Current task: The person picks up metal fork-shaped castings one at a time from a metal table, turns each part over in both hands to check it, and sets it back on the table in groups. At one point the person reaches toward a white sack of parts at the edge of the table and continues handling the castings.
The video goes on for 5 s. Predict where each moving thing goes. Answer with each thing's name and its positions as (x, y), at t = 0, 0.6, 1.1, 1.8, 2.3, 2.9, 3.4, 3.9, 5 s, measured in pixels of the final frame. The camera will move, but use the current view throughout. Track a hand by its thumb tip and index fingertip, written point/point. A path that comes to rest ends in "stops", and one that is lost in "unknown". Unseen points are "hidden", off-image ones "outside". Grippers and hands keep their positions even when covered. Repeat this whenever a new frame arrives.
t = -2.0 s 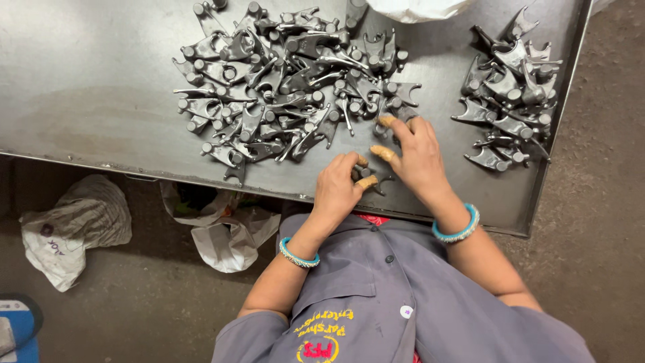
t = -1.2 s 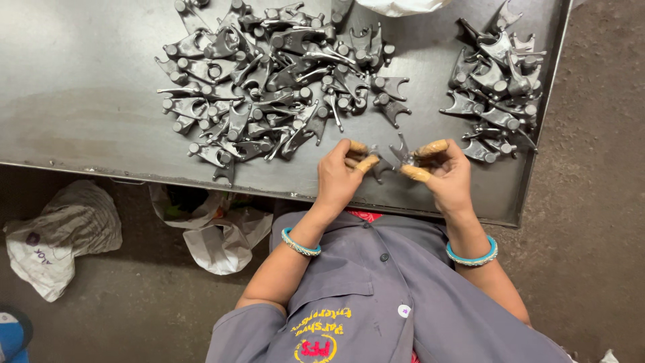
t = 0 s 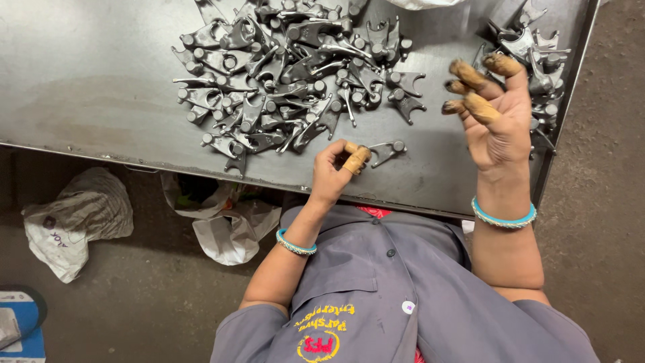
metal fork-shaped casting: (385, 152) (398, 159) (403, 153) hidden hidden hidden hidden hidden hidden
metal fork-shaped casting: (407, 104) (407, 104) (407, 104) (400, 100) (414, 149) (409, 161) (402, 160) hidden hidden
metal fork-shaped casting: hidden hidden hidden hidden (371, 108) (385, 120) (385, 120) (385, 120) (405, 152)
left hand: (362, 155)/(362, 157) (376, 152)/(382, 140) (381, 150)/(385, 152) (368, 137)/(348, 83) (377, 152)/(368, 106) (397, 172)/(396, 152) (382, 160)/(386, 154) (362, 151)/(365, 147) (383, 156)/(383, 138)
right hand: (464, 104)/(480, 80) (406, 166)/(414, 145) (424, 159)/(419, 150) (391, 113)/(398, 87) (427, 153)/(438, 131) (430, 157)/(428, 135) (414, 166)/(411, 163) (405, 131)/(409, 103) (426, 149)/(416, 147)

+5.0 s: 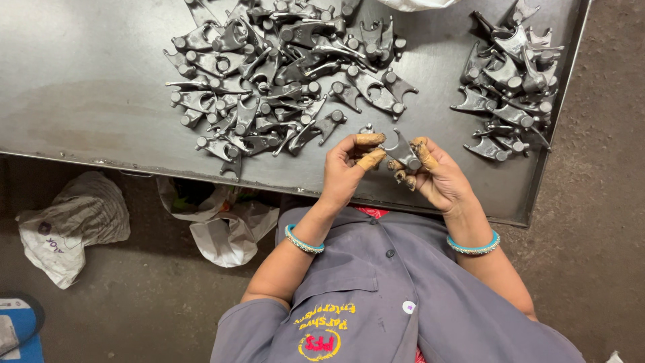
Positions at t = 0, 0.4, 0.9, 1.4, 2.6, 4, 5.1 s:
metal fork-shaped casting: (368, 132) (368, 132) (368, 132) (368, 132) (368, 132) (380, 159) (398, 149)
metal fork-shaped casting: (388, 101) (388, 101) (388, 111) (410, 144) hidden hidden hidden
metal fork-shaped casting: (329, 124) (331, 121) (331, 124) (345, 117) (360, 121) stops
metal fork-shaped casting: (303, 138) hidden hidden hidden (355, 151) (427, 149) hidden
left hand: (379, 156)/(379, 138) (350, 149)/(338, 129) (325, 150)/(313, 114) (348, 155)/(341, 127) (364, 172)/(342, 128) (379, 174)/(365, 145) (376, 167)/(365, 140)
right hand: (422, 148)/(412, 146) (413, 156)/(414, 151) (383, 131)/(396, 115) (409, 153)/(430, 139) (390, 148)/(382, 119) (419, 161)/(454, 142) (408, 202)/(416, 188)

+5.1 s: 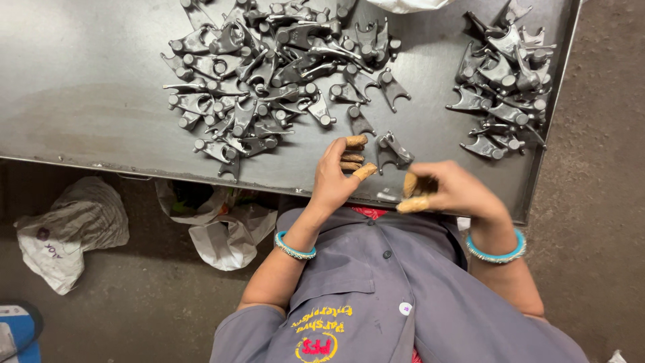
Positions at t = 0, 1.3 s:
left hand: (374, 167)/(362, 140) (381, 162)/(380, 143)
right hand: (406, 202)/(413, 188) (424, 164)/(424, 149)

